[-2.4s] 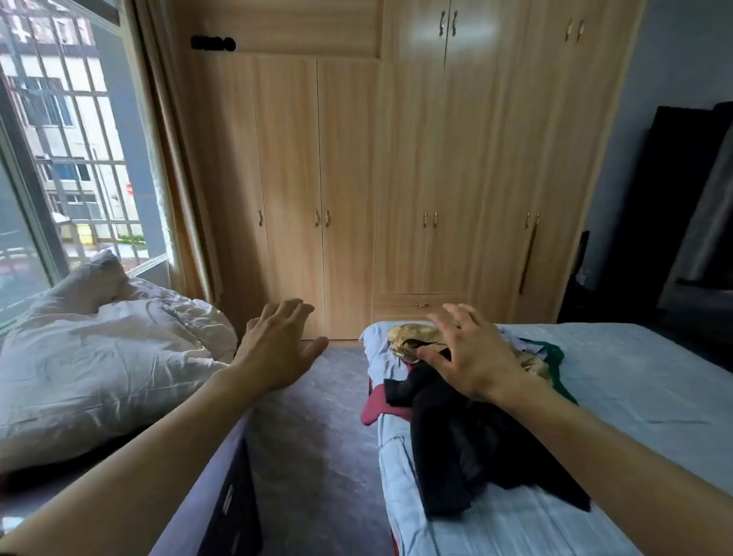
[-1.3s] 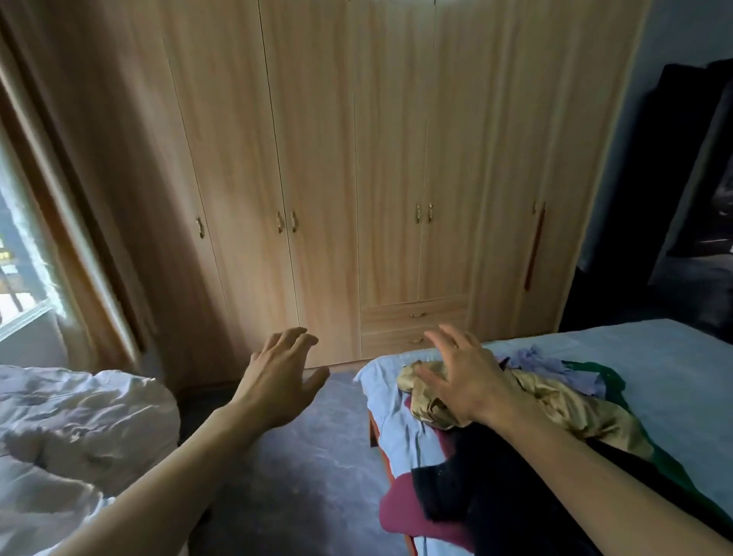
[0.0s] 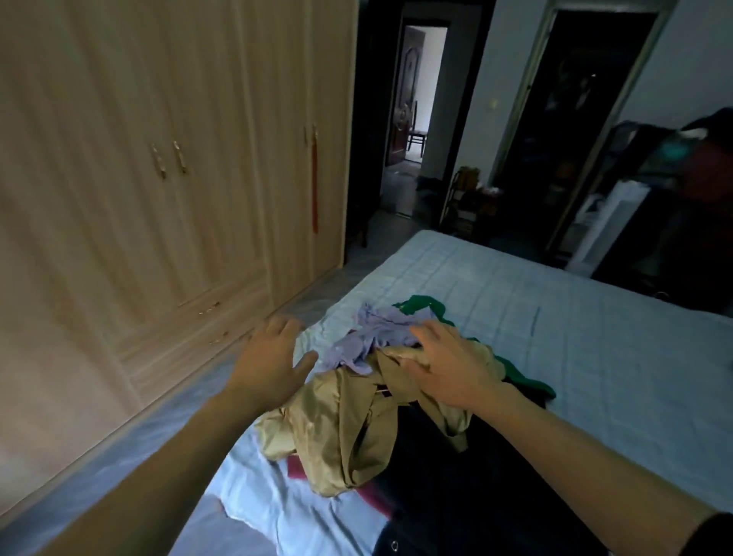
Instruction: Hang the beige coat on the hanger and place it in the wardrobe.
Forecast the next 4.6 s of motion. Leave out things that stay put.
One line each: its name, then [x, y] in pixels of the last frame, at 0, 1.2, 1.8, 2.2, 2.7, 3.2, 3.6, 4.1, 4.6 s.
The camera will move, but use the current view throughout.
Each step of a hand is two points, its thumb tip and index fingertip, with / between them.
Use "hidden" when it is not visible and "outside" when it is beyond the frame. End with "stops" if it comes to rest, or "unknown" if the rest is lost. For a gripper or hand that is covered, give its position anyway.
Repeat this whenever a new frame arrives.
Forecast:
beige coat: [361, 413] [361, 413] [361, 413] [386, 408] [385, 411] [384, 420] [386, 419] [381, 423] [381, 427]
pink hanger: [383, 390] [383, 390] [383, 390] [383, 390] [378, 372] [390, 386] [391, 381] [387, 385] [385, 394]
left hand: [314, 350]/[302, 326] [371, 338]/[364, 337] [380, 362]/[379, 363] [374, 366]/[366, 350] [373, 377]/[367, 364] [387, 402]/[384, 391] [381, 419]/[390, 401] [370, 404]/[371, 385] [365, 410]/[371, 399]
right hand: [405, 355]/[409, 327] [406, 328]/[406, 321] [399, 352]/[399, 343] [405, 366]/[401, 358] [408, 374]/[404, 374] [421, 400]/[421, 397] [421, 411]/[417, 400] [413, 407]/[409, 391] [404, 410]/[403, 405]

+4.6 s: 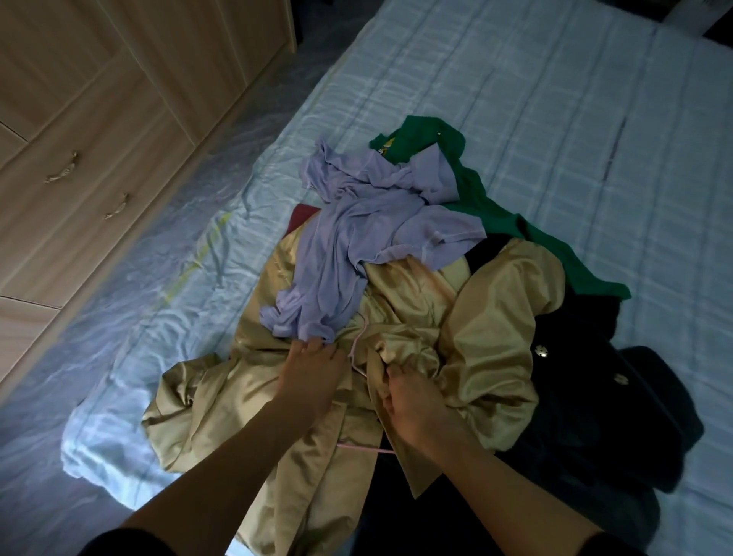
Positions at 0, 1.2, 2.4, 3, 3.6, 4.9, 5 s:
beige coat: [355, 378] outside hidden hidden hidden hidden hidden

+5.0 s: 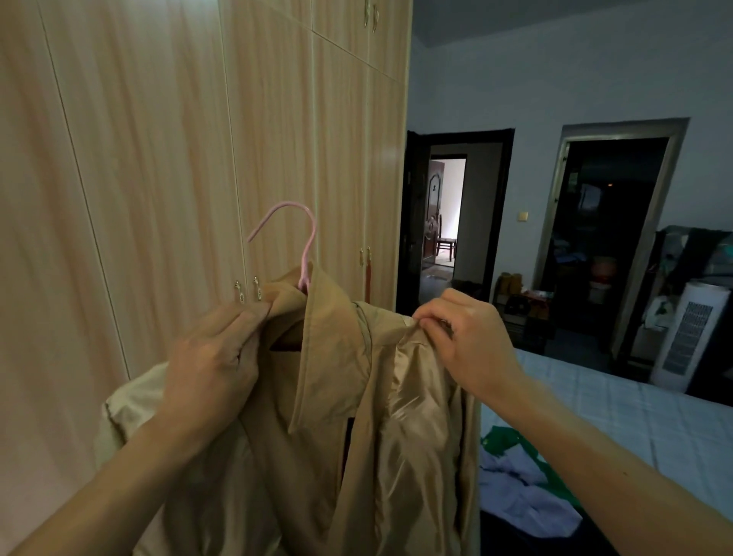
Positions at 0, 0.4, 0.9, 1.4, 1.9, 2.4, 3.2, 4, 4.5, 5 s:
beige coat: [321, 430] [339, 440] [335, 442] [331, 461] [306, 453] [263, 478] [168, 539] outside outside outside
pink hanger: [305, 279] [334, 270] [353, 286] [356, 305] [375, 299] [332, 314] [230, 337] [21, 369] outside outside
left hand: [254, 325]/[266, 308] [285, 330]/[298, 317] [306, 342]/[321, 329] [313, 363]/[325, 346] [161, 389]/[171, 363] [131, 387]/[136, 394] [140, 403]/[147, 402] outside outside outside
right hand: [423, 315]/[416, 318] [391, 313]/[384, 307] [364, 341]/[348, 310] [329, 352]/[344, 349] [346, 334]/[359, 330] [306, 349]/[320, 349] [200, 380]/[212, 380] outside outside outside

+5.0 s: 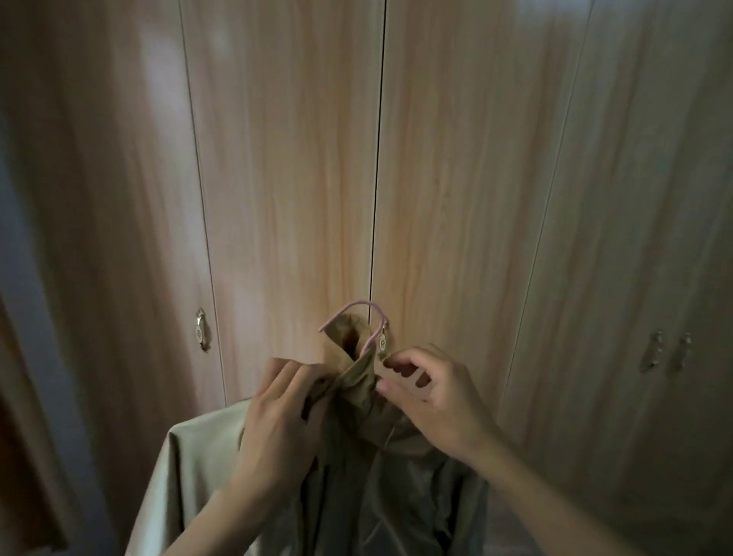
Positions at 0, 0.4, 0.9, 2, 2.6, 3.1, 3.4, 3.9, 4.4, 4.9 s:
beige coat: [332, 476] [287, 396] [319, 361] [288, 442] [418, 472] [510, 501] [526, 501] [511, 491] [450, 454] [390, 377]
pink hanger: [366, 346] [317, 337] [332, 323] [345, 370] [476, 386] [558, 393] [566, 390] [557, 374] [475, 355] [420, 327]
wooden wardrobe door: [458, 229] [458, 229] [457, 267] [489, 268] [564, 266] [623, 272] [615, 272] stops
wooden wardrobe door: [289, 224] [289, 224] [289, 224] [289, 224] [289, 224] [289, 224] [289, 224] [289, 224] [289, 224] [305, 220]
left hand: [328, 394]/[332, 372] [283, 360]/[287, 350] [310, 335]/[310, 333] [311, 387]/[316, 382] [431, 408]/[440, 394] [508, 426]/[519, 407] [520, 426]/[530, 407] [511, 409]/[515, 387] [444, 389]/[443, 368] [369, 317]/[379, 307]
right hand: [377, 379]/[381, 363] [359, 330]/[368, 314] [371, 342]/[372, 333] [412, 386]/[406, 363] [530, 444]/[525, 421] [634, 454]/[673, 415] [640, 443]/[658, 426] [522, 402]/[544, 390] [448, 373]/[456, 367] [396, 337]/[411, 334]

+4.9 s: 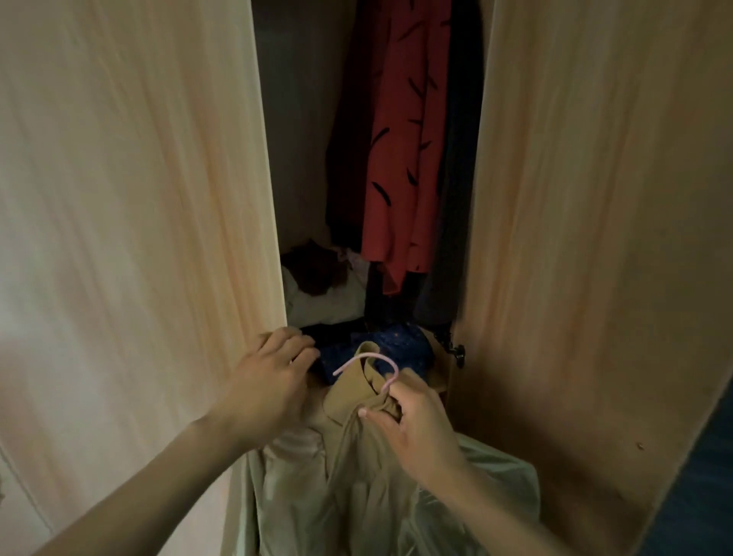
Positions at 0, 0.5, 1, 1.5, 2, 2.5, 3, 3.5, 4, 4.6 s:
beige coat: [366, 487] [371, 443] [386, 476] outside outside hidden hidden hidden outside [370, 343]
pink hanger: [388, 386] [389, 352] [392, 363] [348, 462] outside outside outside outside [285, 314] [353, 113]
wooden wardrobe door: [143, 252] [133, 246] [103, 267] [71, 280] outside outside outside outside stops
left hand: [303, 385]/[313, 360] [291, 346]/[292, 317] [294, 384]/[294, 345] [218, 530]/[254, 455] unknown
right hand: [356, 410]/[379, 402] [362, 377]/[381, 370] [369, 395]/[382, 393] [312, 521]/[334, 516] outside outside outside outside [316, 486]/[316, 399] [417, 225]/[417, 215]

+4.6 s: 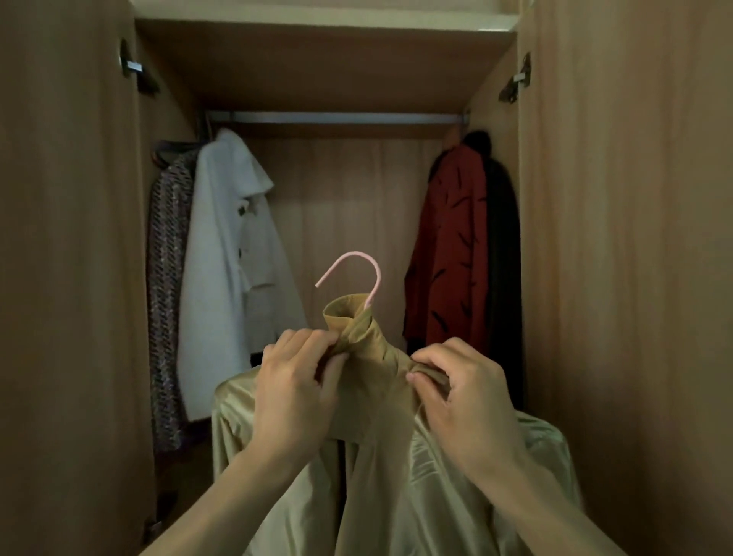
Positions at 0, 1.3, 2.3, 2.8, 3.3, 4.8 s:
beige coat: [366, 459] [315, 359] [298, 336] [267, 315] [273, 262] [229, 226]
pink hanger: [368, 303] [314, 271] [308, 247] [284, 228] [309, 195] [258, 155]
left hand: [338, 355]/[342, 346] [320, 310]/[323, 291] [264, 291]/[282, 272] [235, 257]/[253, 246] [281, 204]/[278, 201] [250, 194]/[239, 160]
right hand: [408, 373]/[406, 366] [323, 311]/[317, 301] [308, 273]/[336, 259] [287, 255]/[286, 243] [299, 210]/[300, 205] [249, 180]/[256, 165]

